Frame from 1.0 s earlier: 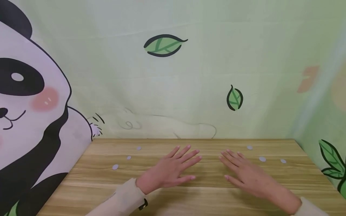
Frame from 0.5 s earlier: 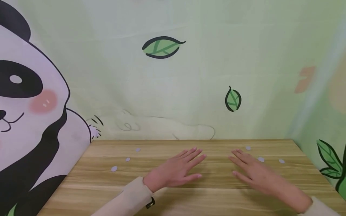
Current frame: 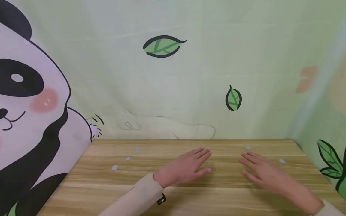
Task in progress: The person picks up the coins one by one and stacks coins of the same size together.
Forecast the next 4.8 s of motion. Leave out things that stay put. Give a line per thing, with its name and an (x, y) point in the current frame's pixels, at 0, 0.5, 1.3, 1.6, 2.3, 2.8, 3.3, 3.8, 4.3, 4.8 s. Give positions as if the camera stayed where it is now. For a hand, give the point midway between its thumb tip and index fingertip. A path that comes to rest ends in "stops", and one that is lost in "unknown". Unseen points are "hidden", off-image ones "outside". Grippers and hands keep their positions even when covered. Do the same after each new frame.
left hand: (206, 157) (212, 155) (234, 155) (242, 154) (245, 153) (247, 155) (250, 158) stops
right hand: (233, 161) (242, 161) (248, 160) (250, 159) (255, 155) stops

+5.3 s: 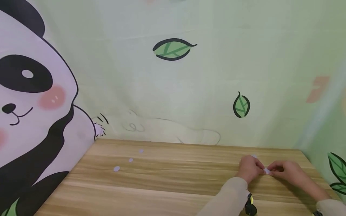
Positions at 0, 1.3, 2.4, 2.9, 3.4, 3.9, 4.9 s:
large silver coin: (267, 172) (264, 172) (264, 171) (261, 172) (258, 173) (254, 173) (247, 172)
left hand: (256, 166) (254, 166) (253, 166) (249, 166) (246, 166) (243, 166) (236, 166)
right hand: (259, 166) (256, 167) (255, 167) (254, 167) (250, 168) (247, 168) (240, 167)

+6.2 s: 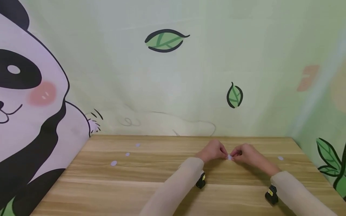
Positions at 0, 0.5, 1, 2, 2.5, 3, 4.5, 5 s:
large silver coin: (230, 157) (223, 156) (217, 155) (213, 156) (211, 157) (210, 157) (197, 160) (197, 160)
left hand: (221, 153) (215, 152) (209, 152) (206, 152) (204, 153) (204, 153) (192, 156) (192, 156)
right hand: (225, 154) (218, 153) (213, 152) (209, 153) (208, 153) (208, 153) (196, 155) (196, 156)

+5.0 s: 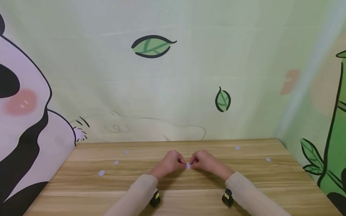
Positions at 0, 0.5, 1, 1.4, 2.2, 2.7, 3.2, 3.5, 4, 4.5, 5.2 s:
large silver coin: (188, 166) (184, 166) (181, 167) (181, 167) (177, 166) (177, 166) (177, 166) (179, 167) stops
left hand: (183, 162) (180, 163) (177, 162) (177, 162) (174, 162) (174, 162) (173, 162) (175, 162) stops
right hand: (188, 161) (184, 162) (182, 162) (180, 163) (177, 163) (177, 162) (176, 162) (178, 163) stops

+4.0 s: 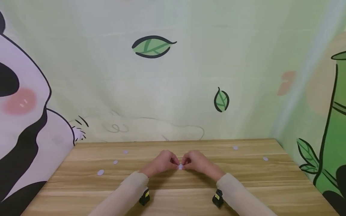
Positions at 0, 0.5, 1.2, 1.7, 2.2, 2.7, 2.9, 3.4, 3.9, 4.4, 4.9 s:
left hand: (176, 162) (177, 163) (176, 163) (176, 163) (176, 162) (174, 161) (170, 160) (160, 159) (148, 160) (136, 160) (123, 163)

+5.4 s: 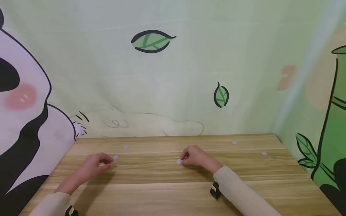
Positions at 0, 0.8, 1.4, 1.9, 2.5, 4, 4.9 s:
left hand: (116, 159) (106, 162) (106, 163) (107, 163) (106, 163) (107, 163) (110, 162)

